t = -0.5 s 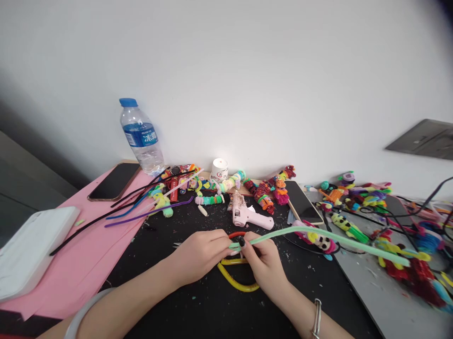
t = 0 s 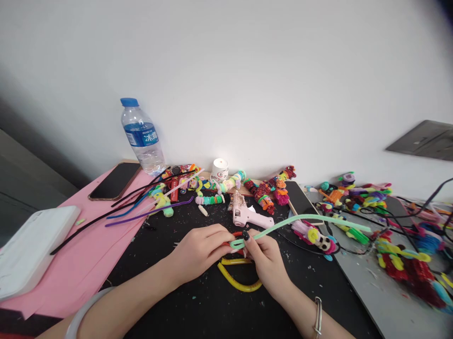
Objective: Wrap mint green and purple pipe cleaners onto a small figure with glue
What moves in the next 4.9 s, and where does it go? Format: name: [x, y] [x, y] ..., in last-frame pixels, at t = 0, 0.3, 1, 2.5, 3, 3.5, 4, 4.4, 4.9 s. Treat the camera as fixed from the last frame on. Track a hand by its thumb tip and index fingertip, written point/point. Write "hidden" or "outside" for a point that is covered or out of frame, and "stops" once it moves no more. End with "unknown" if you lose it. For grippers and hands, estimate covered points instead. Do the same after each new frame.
mint green pipe cleaner: [289, 220] [297, 224] [294, 219] [287, 241] [291, 229] [292, 236] [260, 269] [266, 265] [261, 266]
left hand: [231, 247]/[236, 244] [232, 250]/[235, 246] [228, 244]/[235, 248] [227, 239]/[235, 238] [233, 238]/[240, 242] [236, 239]/[234, 245] [229, 223]/[226, 225] [230, 230]/[224, 230] [226, 221]/[219, 223]
right hand: [245, 235]/[246, 256] [242, 237]/[242, 257] [241, 236]/[239, 255] [241, 234]/[239, 253] [245, 231]/[244, 255] [243, 237]/[244, 259] [237, 250]/[246, 268] [244, 242]/[246, 261] [239, 244]/[239, 261]

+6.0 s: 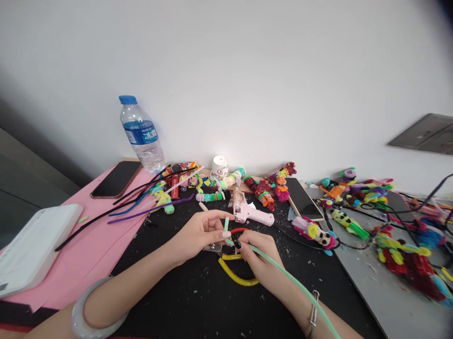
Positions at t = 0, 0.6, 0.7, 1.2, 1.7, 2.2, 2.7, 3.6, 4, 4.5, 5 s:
mint green pipe cleaner: [275, 264] [283, 259] [282, 257] [258, 232] [291, 224] [296, 239] [296, 235] [290, 252] [251, 272] [228, 272] [238, 200]
left hand: [232, 233]/[235, 219] [236, 268]/[244, 224] [236, 271]/[244, 223] [229, 297]/[250, 240] [233, 247]/[231, 249] [231, 248]/[229, 254] [230, 246]/[227, 256] [234, 232]/[233, 241] [229, 221]/[229, 229] [234, 234]/[231, 243] [233, 231]/[233, 223]
right hand: [238, 241]/[238, 256] [238, 242]/[240, 261] [236, 243]/[238, 261] [229, 266]/[236, 281] [243, 232]/[246, 252] [241, 233]/[242, 252] [241, 233]/[242, 252] [245, 232]/[244, 251] [234, 253]/[231, 260] [241, 238]/[234, 228] [244, 229]/[246, 239]

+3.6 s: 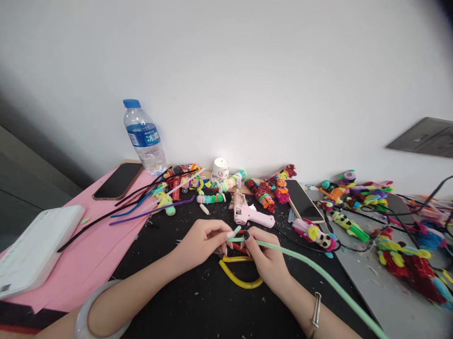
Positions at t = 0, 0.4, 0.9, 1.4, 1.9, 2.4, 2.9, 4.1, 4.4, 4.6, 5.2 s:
mint green pipe cleaner: [290, 253] [252, 273] [229, 273] [239, 202] [216, 190] [206, 180] [196, 184] [190, 176] stops
left hand: [235, 233]/[234, 243] [230, 223]/[230, 230] [235, 235]/[232, 244] [234, 233]/[234, 225] [228, 232]/[231, 241] [220, 220]/[223, 229] [215, 215]/[221, 220] [212, 214]/[215, 220] stops
right hand: [246, 234]/[245, 253] [235, 254]/[232, 261] [242, 239]/[235, 229] [245, 231]/[246, 241] [243, 232]/[243, 242] [262, 222]/[256, 205] [259, 222]/[256, 206] [250, 227]/[245, 215] [250, 227]/[244, 215] [251, 227]/[245, 215] [252, 224]/[248, 214]

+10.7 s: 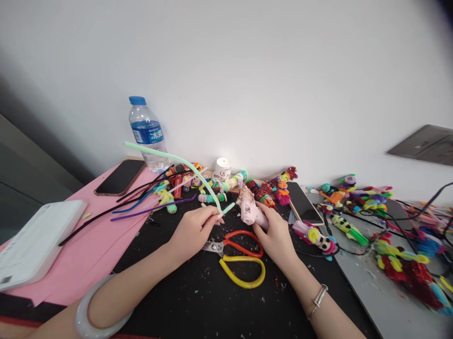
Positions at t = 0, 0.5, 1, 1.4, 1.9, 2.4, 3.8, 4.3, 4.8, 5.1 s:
mint green pipe cleaner: [197, 172] [208, 181] [247, 214] [266, 220] [275, 221] [281, 228] [285, 234] [285, 235] [285, 235] [285, 239]
left hand: [217, 215]/[221, 222] [227, 226]/[229, 238] [236, 257]/[233, 271] [232, 243]/[235, 254] [229, 227]/[232, 236] [231, 220]/[229, 226] [230, 218]/[226, 223] stops
right hand: [257, 222]/[255, 204] [261, 221]/[254, 215] [244, 244]/[238, 236] [253, 228]/[253, 232] [254, 225]/[258, 231] [253, 227]/[259, 233] [250, 229]/[254, 239] [250, 230]/[254, 239] [249, 231]/[255, 240] [249, 233]/[256, 243]

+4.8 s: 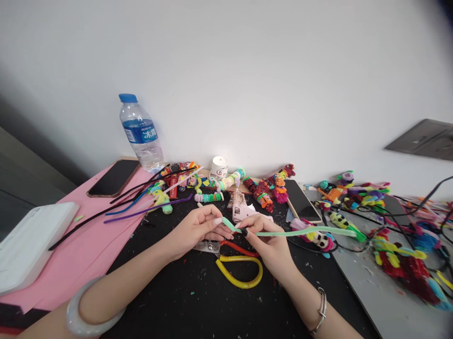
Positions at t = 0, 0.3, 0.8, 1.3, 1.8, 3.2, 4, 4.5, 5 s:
mint green pipe cleaner: [282, 234] [281, 238] [281, 248] [280, 251] [277, 252] [272, 254] [274, 255] [278, 251] [282, 221]
left hand: [224, 217]/[221, 222] [225, 220]/[221, 224] [224, 219]/[221, 224] [224, 221]/[221, 225] [225, 221]/[221, 226] [225, 222]/[222, 226] [223, 214]/[218, 220] [222, 213]/[218, 219] [229, 227]/[229, 227]
right hand: [245, 231]/[251, 240] [245, 233]/[252, 243] [246, 236]/[253, 247] [247, 237]/[254, 248] [247, 238]/[251, 249] [245, 238]/[249, 249] [246, 235]/[249, 246] [246, 233]/[247, 237] [247, 227]/[244, 228]

